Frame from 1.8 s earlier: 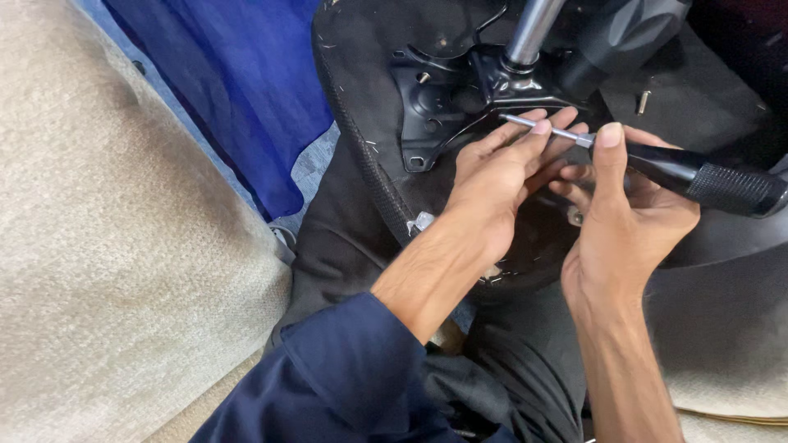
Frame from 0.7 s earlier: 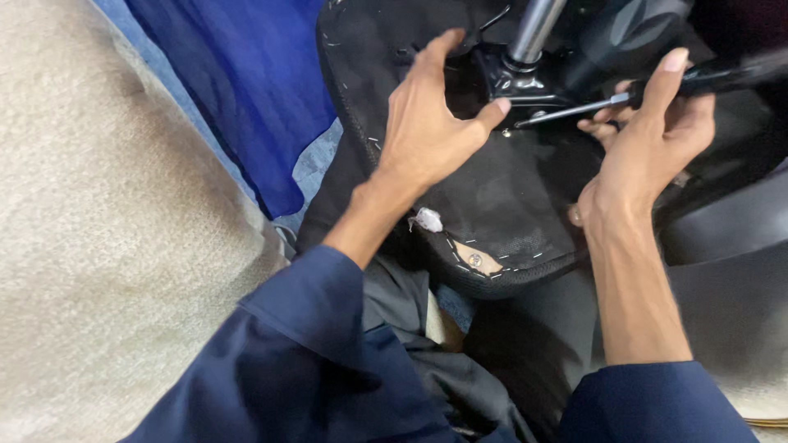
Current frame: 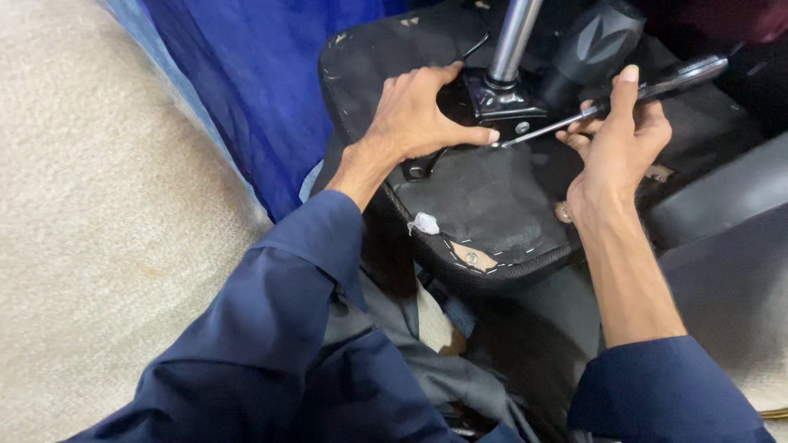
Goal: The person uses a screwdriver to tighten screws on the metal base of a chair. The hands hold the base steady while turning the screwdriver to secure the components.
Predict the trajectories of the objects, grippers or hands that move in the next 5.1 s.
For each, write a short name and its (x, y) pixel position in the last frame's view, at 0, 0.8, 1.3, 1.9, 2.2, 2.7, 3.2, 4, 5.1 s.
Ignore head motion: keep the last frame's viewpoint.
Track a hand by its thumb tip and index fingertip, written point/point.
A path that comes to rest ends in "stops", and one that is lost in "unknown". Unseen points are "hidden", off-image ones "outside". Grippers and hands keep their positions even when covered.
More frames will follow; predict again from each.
black-handled screwdriver: (628, 98) (628, 103) (617, 105) (600, 111) (605, 104) (609, 114) (602, 105) (536, 177) (530, 193)
black metal chair base plate with silver post: (499, 101) (504, 101) (497, 100) (502, 90) (506, 83) (505, 98) (496, 101) stops
left hand: (490, 142)/(451, 62) (434, 149)/(418, 123) (397, 127)/(350, 106) (407, 104)/(366, 79) (380, 98)/(348, 119) (378, 120)/(360, 146) (401, 105)/(384, 94) (496, 138)/(508, 142) (517, 138)/(515, 143)
right hand: (635, 69)/(612, 91) (634, 73)/(617, 91) (623, 78)/(604, 98) (612, 83)/(596, 94) (615, 81)/(603, 102) (615, 93)/(615, 112) (595, 95)/(596, 92) (484, 173)/(499, 160) (532, 153)/(525, 149)

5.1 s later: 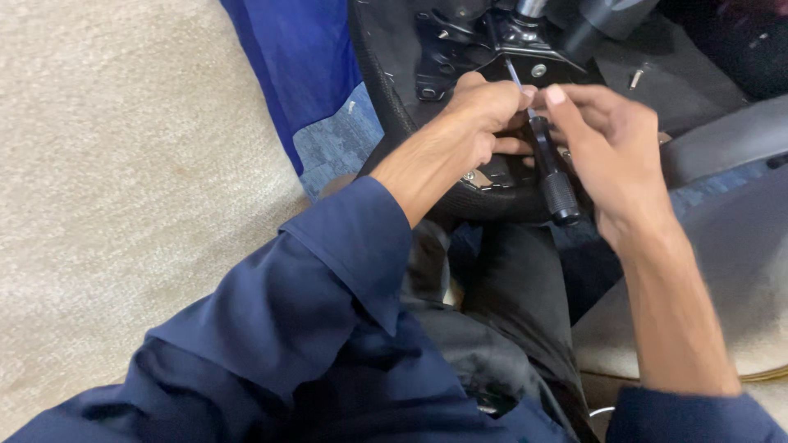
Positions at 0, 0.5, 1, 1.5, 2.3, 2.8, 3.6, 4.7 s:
black-handled screwdriver: (543, 148) (549, 156) (561, 160) (569, 162) (578, 178) (572, 180) (580, 125) (564, 122)
black metal chair base plate with silver post: (521, 42) (521, 42) (525, 35) (533, 38) (548, 42) (546, 51) (550, 4) (533, 27)
left hand: (532, 90)/(529, 97) (523, 68)/(516, 74) (535, 69)/(500, 11) (533, 74)/outside (540, 77)/outside (539, 81)/outside (551, 35)/outside (533, 25)/(512, 16)
right hand: (554, 97)/(544, 96) (531, 110)/(527, 91) (531, 103)/(525, 90) (536, 107)/(532, 94) (542, 101)/(531, 98) (542, 109)/(531, 99) (544, 54)/(538, 63) (536, 50)/(531, 54)

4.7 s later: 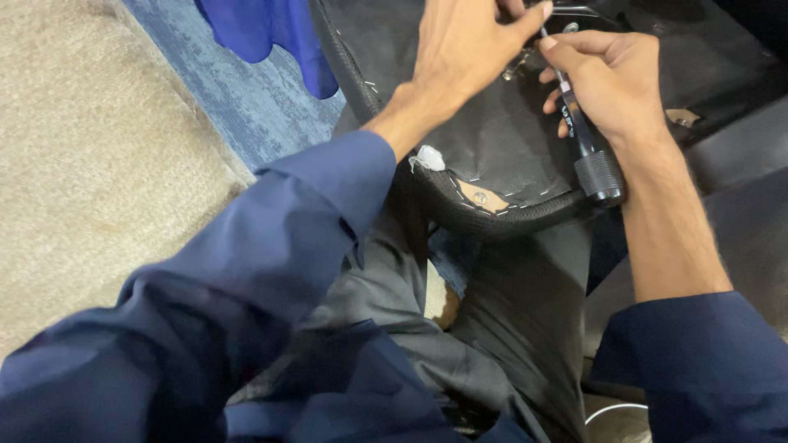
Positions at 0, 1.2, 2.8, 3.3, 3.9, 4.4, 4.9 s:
black-handled screwdriver: (576, 121) (577, 123) (653, 39) (661, 15) (651, 22) (646, 11) (671, 6)
left hand: (546, 14)/(522, 4) (541, 37)/(549, 48) (548, 24)/(534, 21) (572, 30)/(586, 5) (573, 35)/(585, 11) (575, 32)/(582, 9) (574, 28)/outside
right hand: (548, 42)/(542, 46) (562, 53)/(547, 36) (615, 40)/(657, 7) (621, 1)/outside (612, 3)/(666, 21) (598, 13)/outside (611, 5)/outside

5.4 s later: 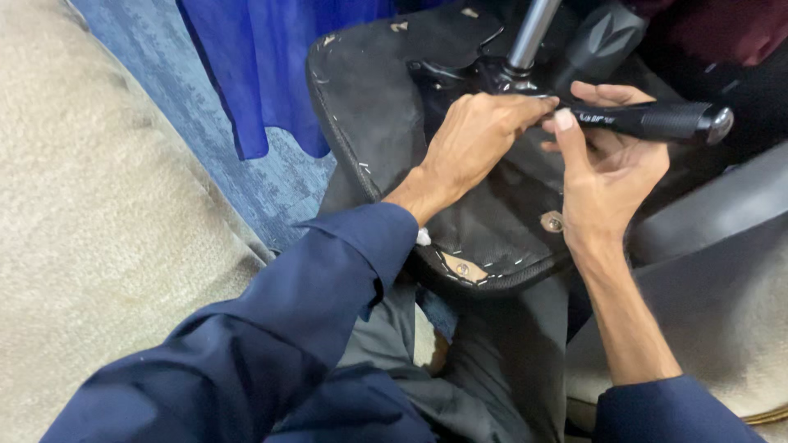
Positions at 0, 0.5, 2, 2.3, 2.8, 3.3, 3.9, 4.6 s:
black-handled screwdriver: (609, 119) (612, 133) (610, 124) (609, 119) (615, 110) (637, 99) (633, 92) (623, 45)
left hand: (528, 121)/(553, 97) (534, 126)/(553, 106) (539, 121)/(541, 101) (543, 121)/(557, 86) (530, 124)/(562, 89) (528, 117)/(546, 93) (540, 106)/(539, 58) (492, 61)/(499, 49)
right hand: (563, 116)/(604, 88) (560, 107)/(602, 99) (571, 121)/(613, 100) (571, 114)/(602, 96) (577, 123)/(615, 89) (602, 75)/(601, 72) (617, 78)/(616, 81) (597, 34)/(624, 11)

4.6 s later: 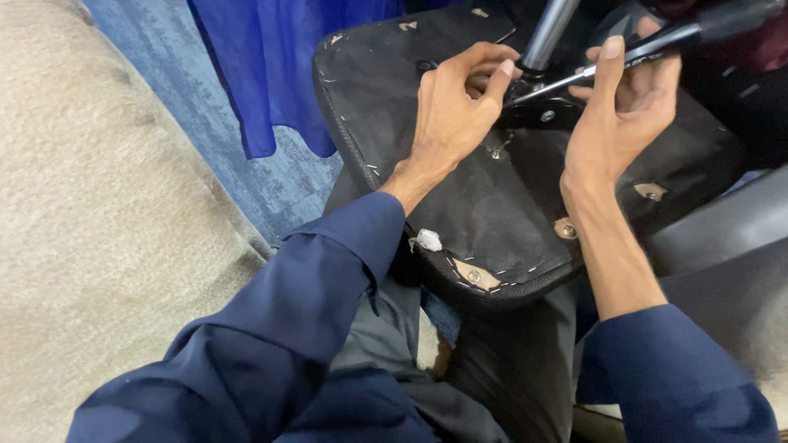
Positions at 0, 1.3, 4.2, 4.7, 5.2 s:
black-handled screwdriver: (640, 53) (709, 121) (694, 115) (691, 115) (695, 110)
left hand: (503, 68)/(510, 55) (526, 101)/(484, 46) unknown
right hand: (613, 41)/(641, 17) (743, 98)/(764, 98) (695, 93)/(701, 79) (699, 96)/(688, 73) (712, 102)/(668, 77)

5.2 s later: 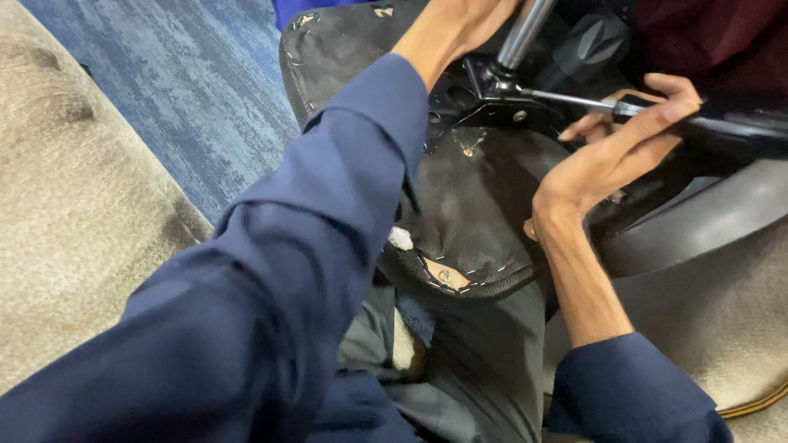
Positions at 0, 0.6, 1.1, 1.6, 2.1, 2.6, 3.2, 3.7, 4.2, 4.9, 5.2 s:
black-handled screwdriver: (665, 116) (516, 81) (514, 65) (517, 60) (513, 42) (523, 41) (517, 54) (515, 65) (515, 56) (522, 41) (510, 62)
left hand: outside (458, 87)/(470, 50) (471, 81)/(479, 60) (477, 83)/(478, 63) (476, 78)/(480, 40) (483, 80)/(483, 44) (486, 87)/(485, 52) (482, 86)/(484, 70) (470, 92)/(489, 42) (475, 75)/(480, 47) (480, 84)/(481, 53)
right hand: (681, 110)/(640, 82) (477, 78)/(487, 71) (474, 74)/(497, 43) (467, 55)/(508, 57) (474, 56)/(504, 47) (481, 57)/(513, 34) (476, 63)/(505, 46) (483, 67)/(513, 28) (485, 70)/(514, 34) (482, 63)/(507, 45) (472, 71)/(501, 44)

